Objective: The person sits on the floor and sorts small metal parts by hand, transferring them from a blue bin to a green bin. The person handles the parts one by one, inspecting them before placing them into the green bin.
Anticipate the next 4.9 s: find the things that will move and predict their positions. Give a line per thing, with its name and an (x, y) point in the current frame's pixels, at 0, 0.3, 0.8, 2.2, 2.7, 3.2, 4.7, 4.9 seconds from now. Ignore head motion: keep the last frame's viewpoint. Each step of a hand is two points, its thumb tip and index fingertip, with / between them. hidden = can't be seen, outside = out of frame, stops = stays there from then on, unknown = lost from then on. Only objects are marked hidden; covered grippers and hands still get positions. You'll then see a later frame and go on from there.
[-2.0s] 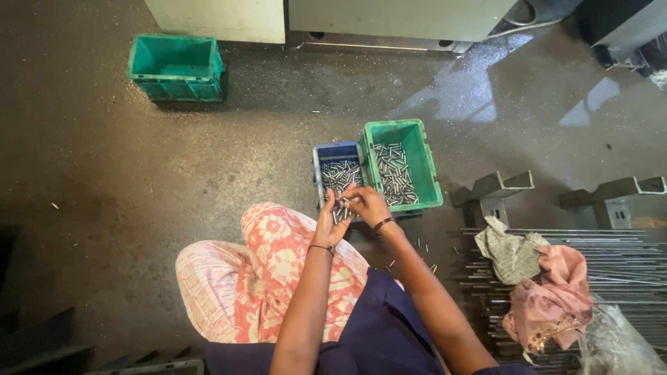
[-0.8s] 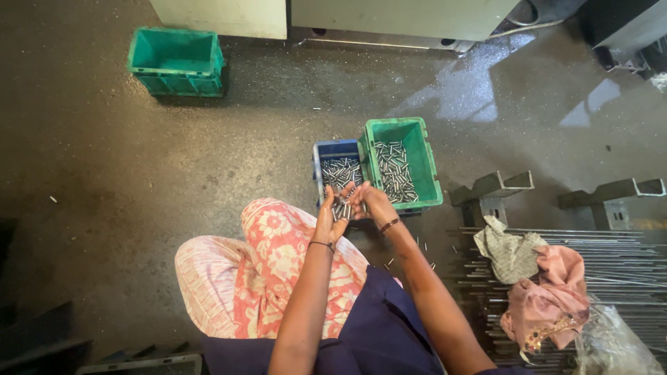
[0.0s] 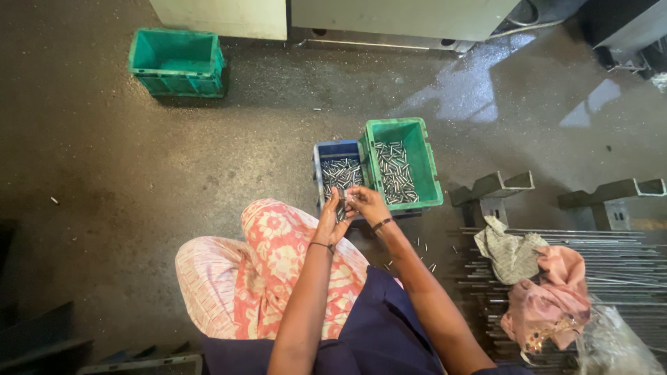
right hand: (348, 199)/(346, 194) (350, 199)/(355, 199) (356, 193)/(347, 197) (340, 212)/(342, 210) (351, 197)/(346, 194) (348, 200)/(345, 195) (380, 230)/(375, 222) (358, 211)/(357, 207)

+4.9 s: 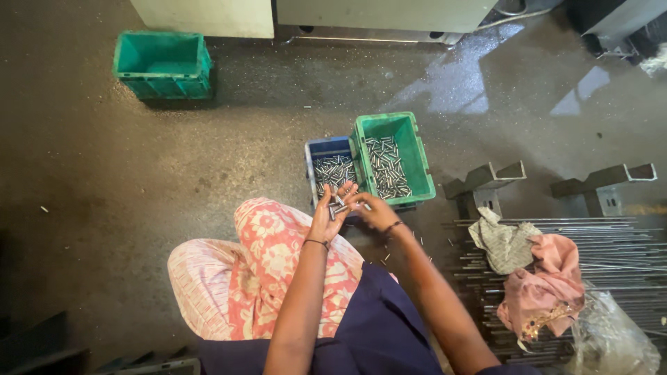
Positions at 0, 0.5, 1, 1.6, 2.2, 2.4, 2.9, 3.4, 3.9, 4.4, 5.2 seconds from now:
right hand: (353, 207)/(353, 204) (337, 209)/(337, 207) (348, 198)/(345, 192) (342, 208)/(348, 205) (346, 200)/(343, 193) (355, 192)/(348, 195) (338, 212)/(341, 209) (349, 197)/(345, 194) (342, 205)/(344, 206) (357, 193)/(349, 195) (351, 197)/(347, 195)

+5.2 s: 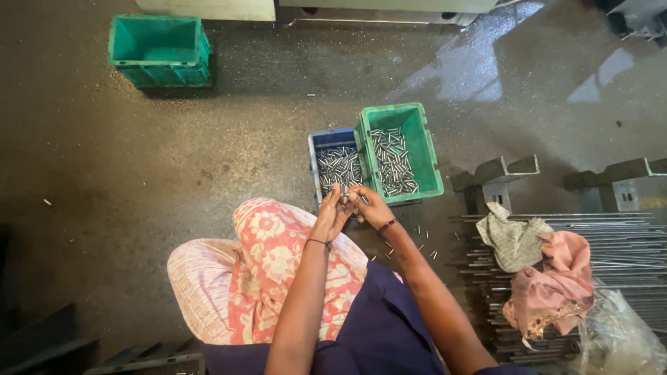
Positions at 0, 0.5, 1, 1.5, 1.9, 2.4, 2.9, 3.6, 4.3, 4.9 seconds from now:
handful of small metal pins: (345, 199) (346, 198) (348, 199) (354, 174) hidden hidden hidden hidden hidden hidden
handful of small metal pins: hidden hidden hidden hidden hidden hidden hidden (381, 180) (405, 165) (358, 193)
left hand: (335, 184)/(352, 188) (335, 184)/(350, 189) (338, 185)/(350, 191) (315, 183)/(326, 180) (335, 173)/(347, 174) (335, 172)/(346, 173) (341, 175)/(352, 175) (344, 176)/(353, 175) (334, 182)/(347, 184) (342, 181)/(354, 179)
right hand: (351, 197)/(347, 195) (351, 200)/(350, 193) (352, 197)/(350, 195) (363, 163)/(361, 156) (372, 158)/(379, 149) (373, 191)/(384, 173) (368, 201)/(369, 180) (370, 180)/(370, 176) (416, 145)/(407, 148) (374, 180)/(368, 182)

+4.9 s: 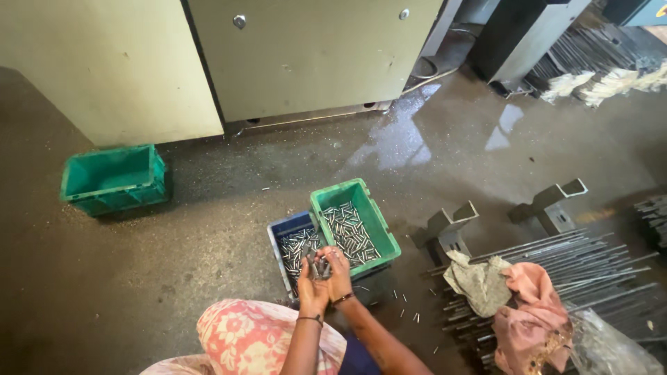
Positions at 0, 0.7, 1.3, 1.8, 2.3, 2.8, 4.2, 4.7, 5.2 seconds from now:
handful of small metal pins: (319, 267) (294, 290) (306, 289) (303, 288) (299, 289) (305, 289) (302, 292) (299, 286) (305, 286)
left hand: (303, 259)/(313, 254) (284, 270)/(294, 265) (293, 270)/(310, 271) (289, 269)/(303, 273) (283, 269)/(299, 272) (293, 268)/(309, 268) (291, 268)/(312, 269) (283, 270)/(299, 273) (289, 267)/(305, 271)
right hand: (329, 251)/(324, 254) (286, 282)/(283, 276) (314, 271)/(312, 266) (311, 279)/(313, 274) (307, 280)/(312, 273) (310, 273)/(308, 269) (310, 273)/(308, 272) (305, 299)/(304, 286) (311, 275)/(305, 270)

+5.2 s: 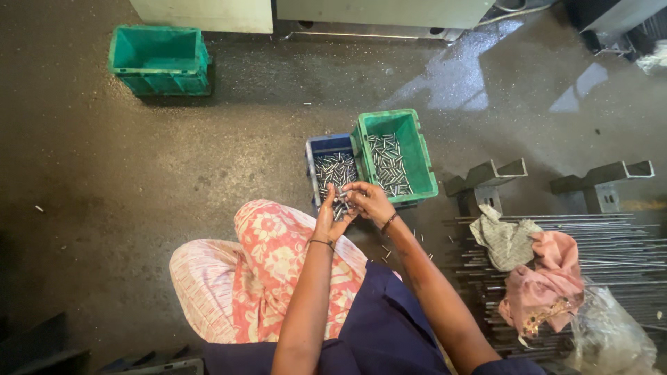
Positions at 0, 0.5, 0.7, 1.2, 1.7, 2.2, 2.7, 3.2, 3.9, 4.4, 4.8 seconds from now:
left hand: (328, 185)/(344, 192) (331, 187)/(346, 193) (324, 185)/(340, 193) (324, 186)/(335, 190) (331, 185)/(350, 190) (326, 185)/(350, 187) (330, 187)/(351, 188) (328, 183)/(353, 180) (329, 186)/(354, 184) (314, 186)/(333, 178) (318, 186)/(341, 176)
right hand: (352, 196)/(346, 190) (352, 196)/(347, 192) (367, 182)/(364, 192) (352, 195)/(347, 193) (353, 193)/(348, 194) (350, 198)/(351, 196) (347, 196)/(344, 193) (348, 197)/(350, 195) (353, 197)/(347, 194) (370, 171)/(363, 169) (338, 203)/(342, 199)

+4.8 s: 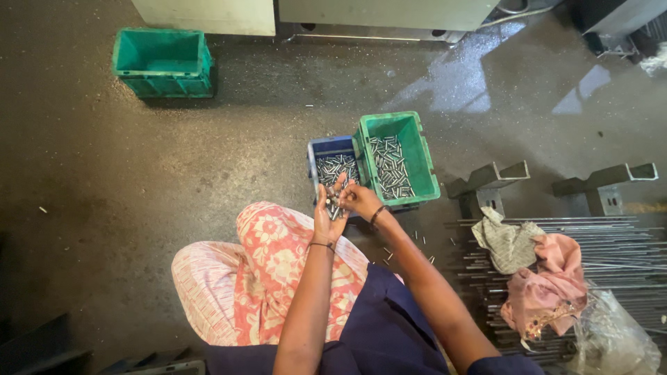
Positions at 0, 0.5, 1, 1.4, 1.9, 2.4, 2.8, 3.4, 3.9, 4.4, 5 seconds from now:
left hand: (320, 187)/(343, 178) (321, 184)/(346, 177) (327, 184)/(353, 180) (327, 185)/(353, 179) (327, 185)/(353, 183) (326, 185)/(352, 178) (325, 185)/(350, 179) (326, 183)/(352, 182) (332, 186)/(355, 186) (327, 186)/(345, 191) (331, 186)/(344, 192)
right hand: (340, 204)/(343, 200) (346, 196)/(349, 195) (347, 193)/(342, 192) (344, 203)/(349, 205) (346, 197)/(342, 193) (344, 205)/(348, 199) (350, 193)/(345, 191) stops

